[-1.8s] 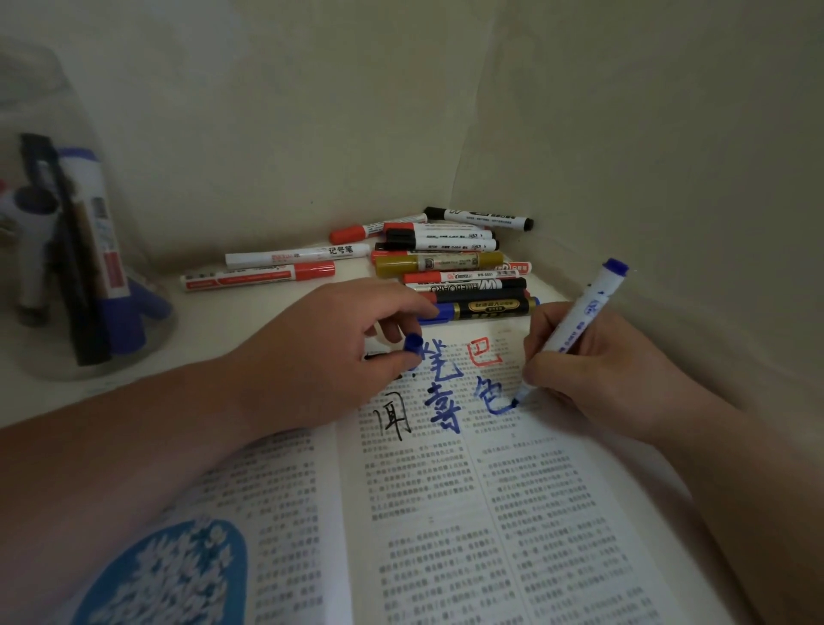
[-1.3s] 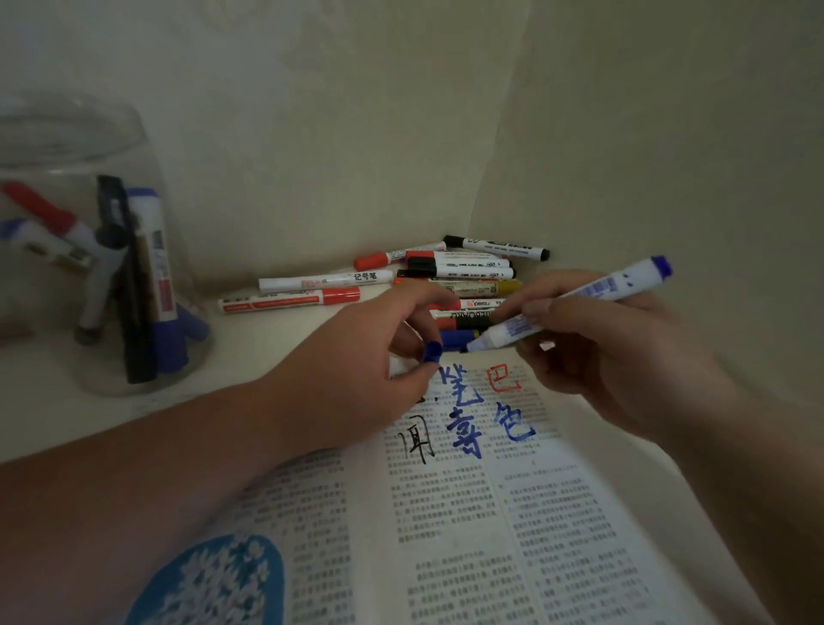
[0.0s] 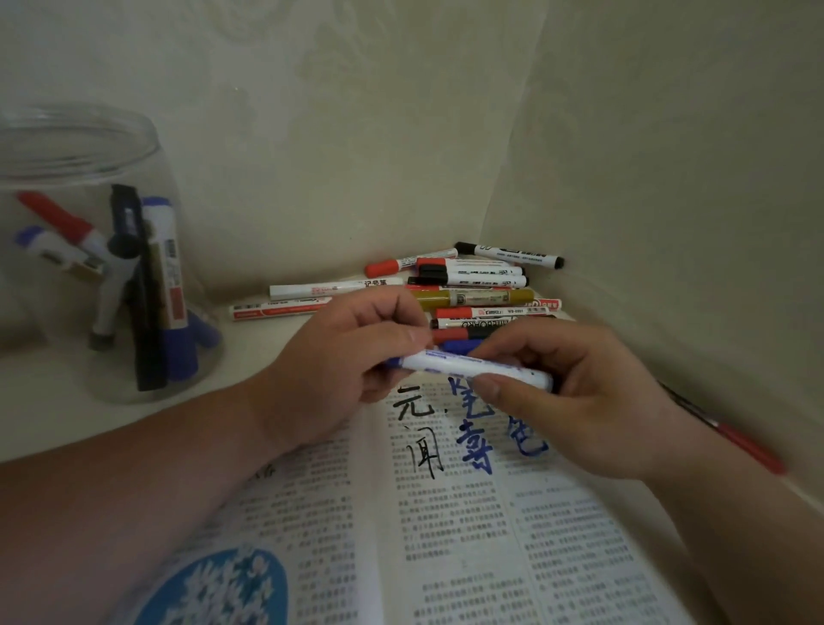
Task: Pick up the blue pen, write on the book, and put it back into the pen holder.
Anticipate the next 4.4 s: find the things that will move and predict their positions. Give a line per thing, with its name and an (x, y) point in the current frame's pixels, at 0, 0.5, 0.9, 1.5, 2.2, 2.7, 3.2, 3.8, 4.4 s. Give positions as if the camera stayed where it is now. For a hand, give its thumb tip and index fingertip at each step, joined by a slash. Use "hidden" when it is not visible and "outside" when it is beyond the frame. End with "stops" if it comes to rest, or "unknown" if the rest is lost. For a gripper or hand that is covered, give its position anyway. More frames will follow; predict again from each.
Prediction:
white marker with blue end: (466, 369) (459, 381) (456, 367) (442, 233) (107, 164) (157, 299) stops
blue marker cap: (393, 361) (398, 368) (403, 359) (347, 246) (125, 265) (132, 368) stops
black and gold marker with blue end: (506, 348) (506, 348) (506, 348) (506, 348) hidden hidden (483, 345) (499, 359) (472, 352)
blue marker cap: (458, 347) (458, 347) (458, 347) (458, 347) hidden hidden (458, 348) (462, 360) (420, 349)
left hand: (437, 348)/(422, 354) (414, 284)/(396, 372) (429, 275)/(383, 360) (328, 244)/(330, 313) (335, 248)/(362, 299) (335, 242)/(335, 310) (355, 248)/(353, 319) (428, 322)/(387, 347) (448, 346)/(438, 342)
right hand: (476, 386)/(468, 374) (453, 386)/(454, 395) (477, 363)/(461, 368) (509, 215)/(516, 183) (16, 38)/(20, 18) (65, 52)/(99, 108) (492, 340)/(473, 337) (481, 371)/(472, 352) (464, 363)/(464, 317)

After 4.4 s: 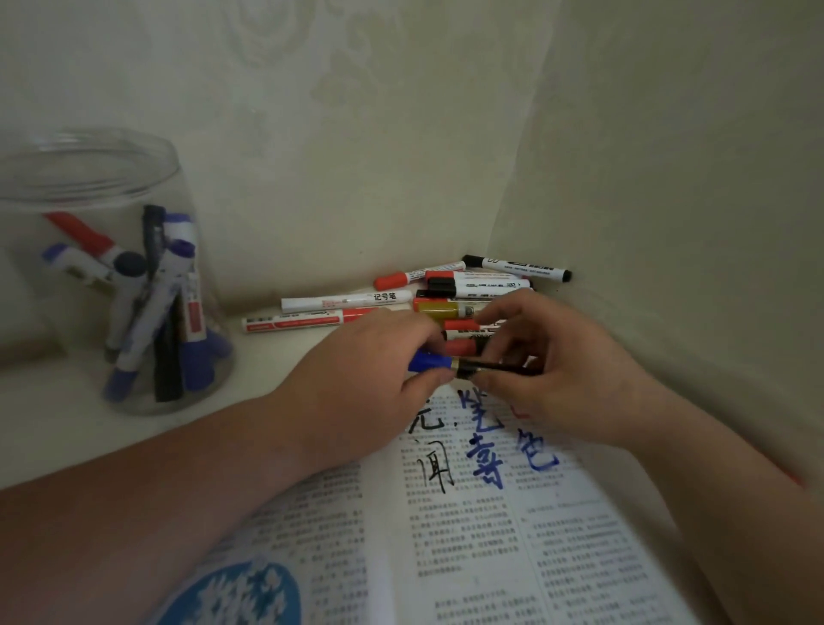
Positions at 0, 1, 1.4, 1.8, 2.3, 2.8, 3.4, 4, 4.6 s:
black and gold marker with blue end: (483, 366) (516, 332) (517, 332) (578, 312) (535, 411) (520, 426) (540, 409) (537, 422) (539, 420)
blue marker cap: (430, 362) (444, 350) (428, 368) (395, 319) (423, 354) (430, 376) (430, 370) (439, 371) (441, 374)
left hand: (458, 360)/(448, 356) (457, 356)/(475, 338) (489, 355)/(485, 363) (401, 318)/(424, 309) (449, 354)/(454, 327) (462, 377)/(472, 356) (461, 366)/(465, 349) (462, 368)/(462, 351) (462, 379)/(461, 354)
right hand: (474, 377)/(474, 331) (467, 331)/(479, 333) (465, 331)/(483, 341) (543, 311)/(518, 307) (482, 441)/(484, 437) (463, 446)/(478, 446) (484, 430)/(501, 433) (477, 446)/(493, 448) (479, 445)/(495, 446)

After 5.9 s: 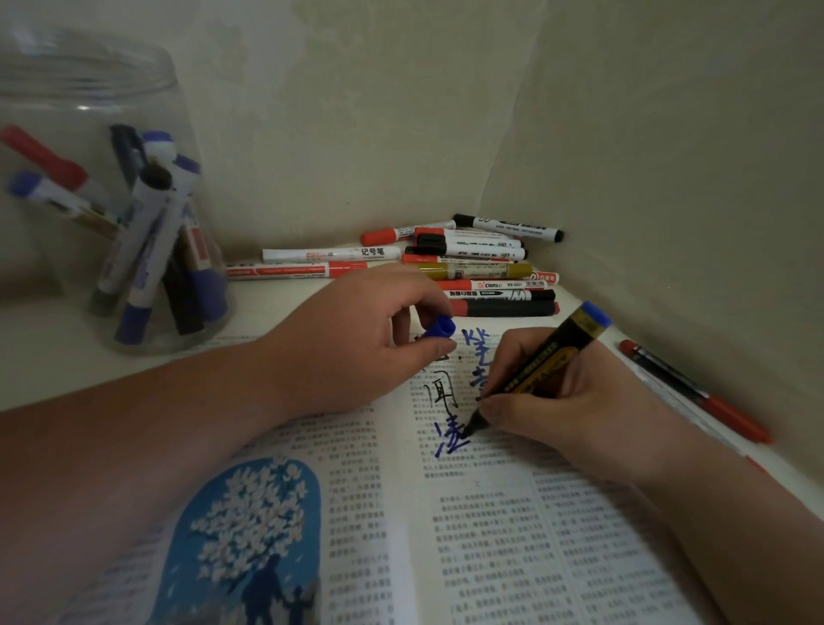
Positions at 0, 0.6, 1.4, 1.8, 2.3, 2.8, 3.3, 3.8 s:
black and gold marker with blue end: (543, 363) (540, 373) (560, 320) (530, 316) (480, 358) (488, 343) (492, 261) outside
blue marker cap: (439, 329) (440, 333) (459, 362) (443, 321) (410, 327) (427, 322) (418, 289) outside
left hand: (456, 341)/(460, 316) (455, 345)/(457, 322) (480, 378)/(505, 259) (465, 332)/(477, 285) (435, 240)/(380, 323) (438, 244)/(397, 316) (370, 205)/(370, 278) (338, 207)/(332, 261)
right hand: (469, 408)/(495, 410) (477, 417)/(496, 418) (489, 349)/(504, 339) (584, 280)/(494, 286) (463, 371)/(474, 332) (480, 324)/(510, 342) (549, 239)/(552, 198) outside

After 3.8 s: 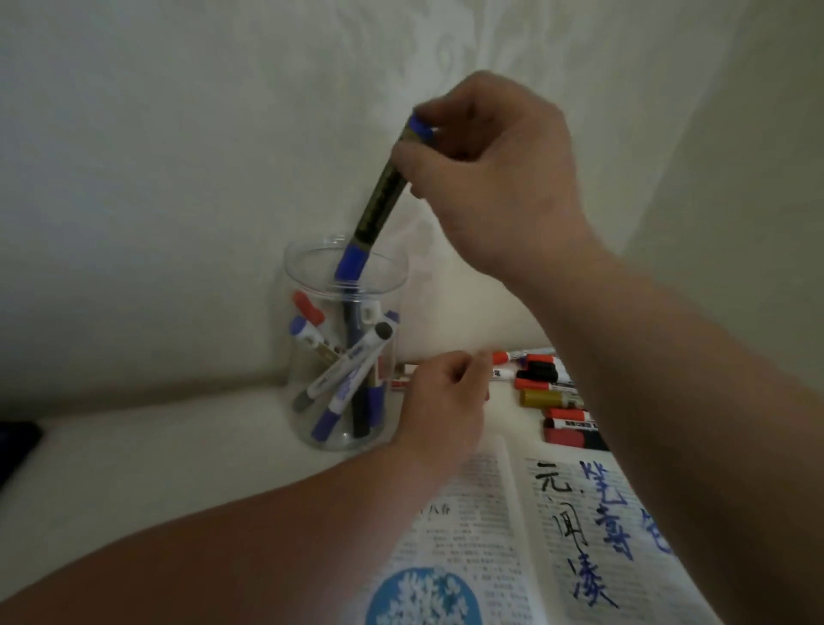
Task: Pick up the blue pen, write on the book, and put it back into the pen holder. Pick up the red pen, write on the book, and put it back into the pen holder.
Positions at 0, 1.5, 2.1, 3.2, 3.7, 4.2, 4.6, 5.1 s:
black and gold marker with blue end: (385, 197) (353, 359) stops
blue marker cap: (352, 264) (323, 416) stops
black marker with red end: (592, 441) (605, 448) (618, 432) (744, 404) (717, 520) (701, 526) (704, 517) (715, 523)
red marker cap: (564, 437) (567, 442) hidden (551, 427) (561, 469) (567, 474) (567, 479) (571, 481)
left hand: (488, 349)/(486, 395) (572, 439)/(554, 433) (600, 453)/(606, 442) (554, 447)/(597, 427) (589, 482)/(603, 467) (603, 487)/(610, 467) (600, 495)/(602, 471) (598, 494)/(604, 472)
right hand: (408, 147)/(419, 131) (613, 465)/(612, 447) (631, 445)/(624, 435) (704, 434)/(703, 420) (671, 556)/(670, 550) (655, 557)/(661, 560) (649, 544)/(665, 552) (669, 567)/(669, 557)

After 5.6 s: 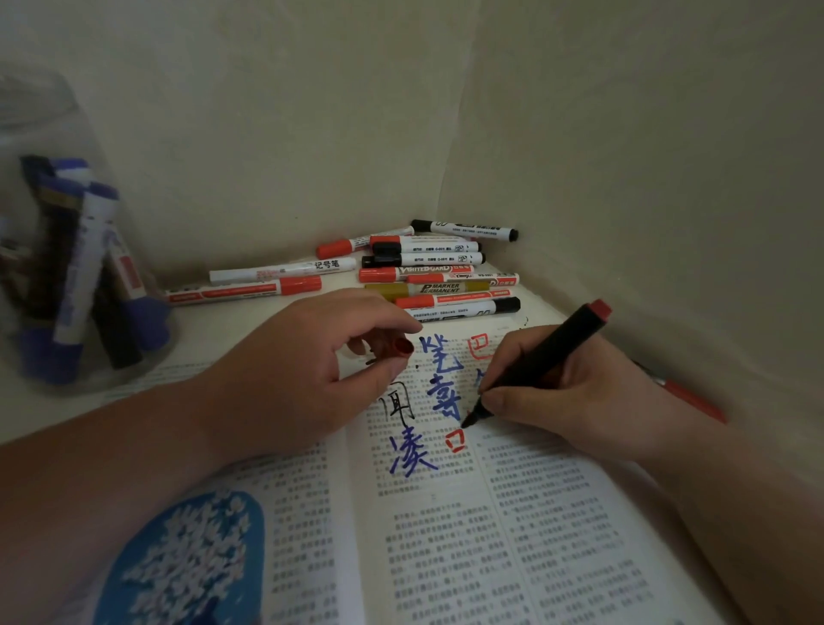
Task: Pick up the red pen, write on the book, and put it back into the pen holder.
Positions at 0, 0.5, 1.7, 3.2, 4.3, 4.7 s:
black marker with red end: (541, 360) (547, 357) (550, 362) (478, 286) (388, 307) (385, 253)
red marker cap: (398, 345) (395, 339) (399, 348) (349, 308) (318, 294) (300, 259)
left hand: (404, 361)/(426, 326) (402, 354)/(423, 321) (407, 361)/(415, 329) (392, 302)/(413, 303) (312, 222)/(320, 239) (264, 199)/(284, 233)
right hand: (480, 400)/(483, 398) (484, 398)/(494, 398) (497, 410)/(498, 406) (426, 296)/(410, 273) (404, 284)/(414, 311) (436, 238)/(441, 203)

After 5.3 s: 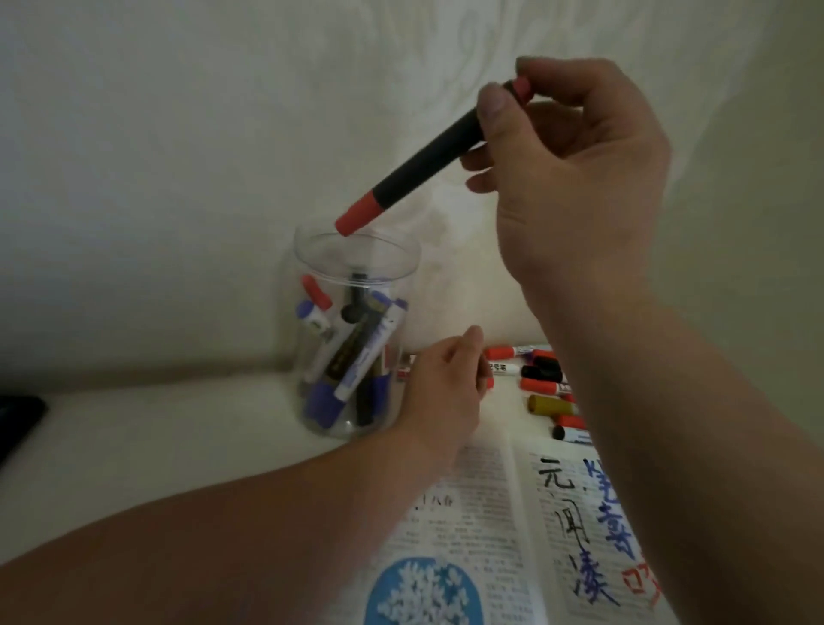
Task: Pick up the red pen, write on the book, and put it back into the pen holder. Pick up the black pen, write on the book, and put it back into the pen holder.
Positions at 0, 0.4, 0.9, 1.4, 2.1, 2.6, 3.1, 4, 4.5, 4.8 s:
black marker with red end: (435, 156) (379, 265) (355, 312) stops
white whiteboard marker with black end: (578, 436) (578, 436) (578, 436) (578, 436) (638, 444) (646, 435) (665, 441) (804, 525) (785, 534) (780, 528)
black marker cap: (668, 446) (668, 446) (668, 446) (663, 474) (654, 523) (555, 430) (560, 443) (569, 468) (581, 489) (594, 492)
left hand: (477, 324)/(486, 371) (474, 342)/(485, 380) (477, 329)/(488, 374) (514, 350)/(502, 398) (575, 410)/(547, 425) (589, 438)/(612, 415) (625, 454)/(626, 464) (611, 488)/(622, 473) (611, 515)/(626, 476) (613, 510)/(641, 480)
right hand: (496, 101)/(509, 86) (384, 209)/(380, 223) (532, 270)/(528, 290) (646, 459)/(620, 437) (622, 436)/(647, 445) (621, 436)/(611, 427) (615, 428)/(628, 445) (726, 551)/(732, 545) (689, 552)/(713, 558) (696, 540)/(714, 552)

